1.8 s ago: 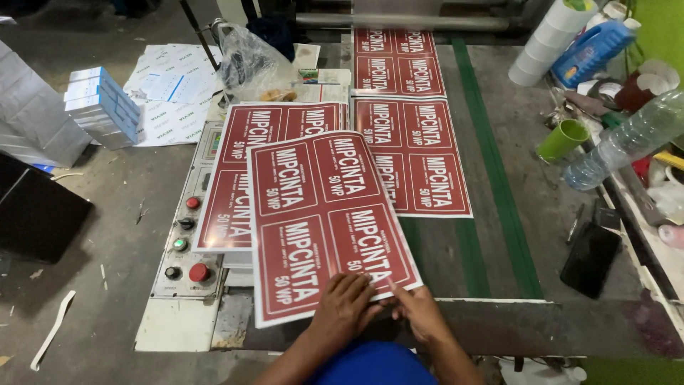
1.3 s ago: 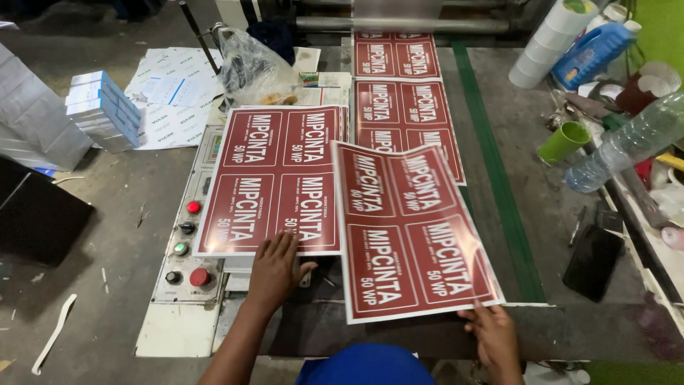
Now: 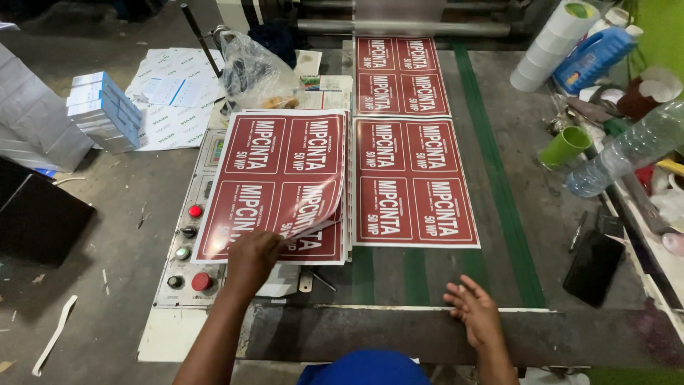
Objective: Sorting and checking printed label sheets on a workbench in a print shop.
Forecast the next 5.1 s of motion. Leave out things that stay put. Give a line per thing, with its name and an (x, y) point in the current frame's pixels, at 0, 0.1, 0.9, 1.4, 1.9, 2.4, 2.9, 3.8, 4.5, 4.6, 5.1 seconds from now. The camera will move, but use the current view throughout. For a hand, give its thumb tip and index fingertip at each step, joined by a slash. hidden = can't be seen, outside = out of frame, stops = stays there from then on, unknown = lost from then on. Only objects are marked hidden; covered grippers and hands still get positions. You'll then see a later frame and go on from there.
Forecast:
red printed label sheet: (278, 184) (274, 184) (257, 200) (412, 180) (440, 186) (417, 145) (414, 46) (414, 46) (414, 46) hidden hidden
red printed label sheet: hidden hidden (249, 182) (249, 182) (281, 189) (277, 182) (317, 209) (429, 191) (429, 109) stops
red printed label sheet: hidden hidden hidden hidden hidden hidden (232, 186) (283, 175) (281, 166) (293, 171) (349, 203)
left hand: (286, 242)/(280, 241) (279, 233)/(273, 236) (353, 300)/(356, 284) (334, 262)/(330, 248) (311, 260)/(312, 250) (303, 241)/(300, 231) (380, 276)/(375, 259) (309, 258)/(311, 245) (302, 242)/(300, 232) (327, 251)/(325, 242) (380, 278)/(376, 264)
right hand: (463, 288)/(463, 277) (456, 291)/(456, 281) (383, 285)/(378, 275) (434, 267)/(432, 260) (473, 265)/(470, 261) (455, 213)/(452, 209) (381, 273)/(371, 266) (474, 266)/(471, 265) (444, 240)/(443, 236) (426, 249)/(421, 245) (410, 271)/(403, 267)

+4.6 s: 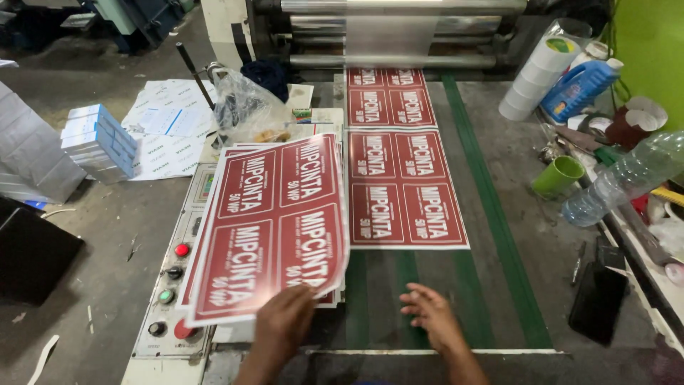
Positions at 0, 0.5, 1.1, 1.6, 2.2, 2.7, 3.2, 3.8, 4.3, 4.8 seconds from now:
red printed label sheet: (273, 227) (332, 259) (419, 251) (410, 223) (381, 135) (381, 135) (381, 135) (381, 135) hidden hidden
red printed label sheet: hidden (231, 221) (268, 220) (264, 228) (307, 259) (395, 245) (410, 250) (386, 214) stops
red printed label sheet: hidden hidden hidden hidden (220, 223) (220, 223) (266, 223) (260, 228) (238, 240) (308, 260)
left hand: (314, 301)/(311, 291) (370, 328)/(366, 312) (294, 305)/(296, 290) (277, 289)/(275, 281) (372, 335)/(369, 321) (319, 314)/(310, 291) (289, 297)/(289, 287) (265, 280)/(263, 277) (246, 268)/(247, 264) (378, 338)/(376, 315)
right hand: (421, 290)/(416, 284) (404, 315)/(397, 310) (481, 321)/(478, 319) (458, 281)/(454, 279) (380, 330)/(371, 326) (464, 320)/(460, 316) (470, 316)/(466, 316) (454, 280)/(449, 276) (421, 300)/(417, 291) (389, 308)/(384, 301)

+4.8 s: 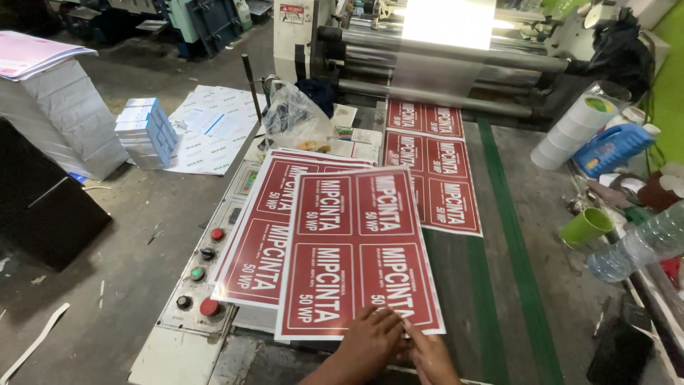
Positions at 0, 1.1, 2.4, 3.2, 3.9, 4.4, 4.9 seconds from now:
red printed label sheet: (356, 251) (438, 228) (451, 143) (451, 143) (451, 143) (451, 143) hidden
red printed label sheet: (265, 225) (316, 221) (447, 262) (496, 137) stops
red printed label sheet: hidden hidden (304, 225) (310, 219) (354, 256) (448, 265) (473, 238)
red printed label sheet: hidden hidden hidden hidden (270, 235) (316, 229) (318, 227)
left hand: (400, 345)/(401, 322) (324, 294)/(324, 286) (332, 316)/(332, 303) (305, 276)/(302, 274) (387, 333)/(390, 314) (341, 311)/(328, 301) (316, 306)/(322, 293)
right hand: (409, 322)/(403, 316) (466, 288)/(466, 284) (483, 354)/(481, 351) (469, 310)/(466, 305) (400, 324)/(390, 322) (488, 355)/(485, 354) (482, 322)/(480, 319)

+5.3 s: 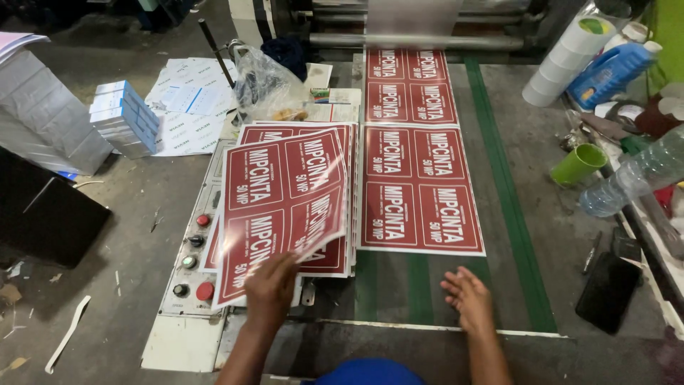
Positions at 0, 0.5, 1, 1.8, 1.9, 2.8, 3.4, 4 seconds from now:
red printed label sheet: (280, 211) (331, 241) (416, 245) (417, 216) (399, 85) stops
red printed label sheet: (262, 134) (262, 134) (262, 134) (279, 200) (279, 200) (344, 240) (421, 254) (408, 120)
red printed label sheet: hidden hidden hidden hidden hidden (252, 200) (280, 197) (277, 200)
left hand: (297, 262)/(295, 256) (380, 306)/(376, 288) (319, 286)/(310, 260) (292, 257)/(289, 255) (286, 256)/(285, 250) (350, 290)/(348, 281) (303, 273)/(304, 263) (284, 260)/(283, 257)
right hand: (461, 273)/(463, 269) (398, 294)/(390, 288) (476, 317)/(472, 311) (460, 272)/(456, 268) (462, 271)/(456, 268) (422, 299)/(418, 295) (485, 328)/(485, 323) (470, 269)/(467, 266)

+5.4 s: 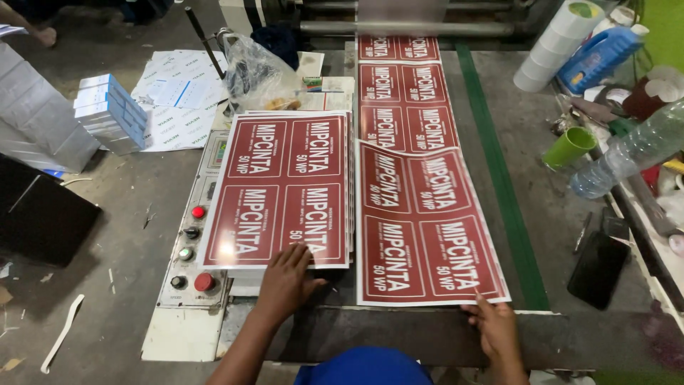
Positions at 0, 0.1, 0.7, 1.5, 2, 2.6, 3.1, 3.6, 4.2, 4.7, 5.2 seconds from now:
red printed label sheet: (423, 225) (432, 224) (416, 187) (400, 71) (400, 71) (400, 71) (400, 71) (400, 71) (400, 71) hidden hidden
red printed label sheet: (280, 187) (280, 187) (276, 197) (339, 232) (427, 237) (420, 198) (402, 85) stops
red printed label sheet: hidden hidden hidden (236, 184) (236, 184) (278, 187) (282, 183) (347, 221) (427, 226) (416, 177) (416, 177)
red printed label sheet: hidden hidden hidden hidden hidden hidden hidden (248, 185) (279, 185) (276, 188) (316, 228)
left hand: (320, 277)/(308, 251) (311, 277)/(305, 255) (296, 260)/(293, 254) (360, 283)/(357, 271) (313, 264)/(309, 252) (299, 242)/(294, 240) (322, 249)/(323, 246) (361, 284)/(359, 269) (303, 268)/(304, 256) (296, 251)/(293, 245) (379, 297)/(378, 284)
right hand: (479, 294)/(476, 291) (485, 294)/(483, 290) (461, 244)/(458, 243) (419, 287)/(414, 283) (486, 304)/(483, 302) (463, 255)/(460, 254) (423, 276)/(420, 267) (416, 282)/(413, 277) (483, 298)/(481, 295) (474, 269)/(472, 267) (392, 289)/(383, 288)

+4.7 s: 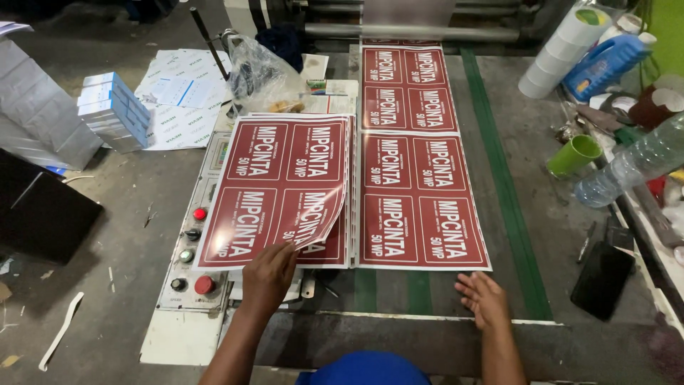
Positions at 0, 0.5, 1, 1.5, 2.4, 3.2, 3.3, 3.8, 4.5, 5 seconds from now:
red printed label sheet: (278, 190) (317, 232) (398, 230) (425, 245) (409, 120) stops
red printed label sheet: hidden (232, 191) (232, 191) (275, 189) (291, 190) (408, 236) (423, 239) (424, 231) (393, 185) (393, 185)
red printed label sheet: hidden hidden hidden hidden hidden (280, 190) (280, 190) (279, 191) (301, 229) (349, 247)
left hand: (296, 253)/(293, 248) (378, 302)/(377, 289) (323, 264)/(318, 247) (306, 262)/(307, 252) (336, 259)/(333, 257) (319, 286)/(314, 258) (309, 281)/(309, 255) (298, 254)/(295, 248) (354, 293)/(352, 284) (337, 286)/(335, 278)
right hand: (474, 275)/(472, 273) (391, 294)/(382, 293) (465, 300)/(460, 299) (486, 317)/(483, 314) (429, 287)/(426, 278) (474, 306)/(470, 303) (484, 312)/(481, 310) (477, 303)/(475, 299) (409, 293)/(405, 284) (432, 291)/(432, 282)

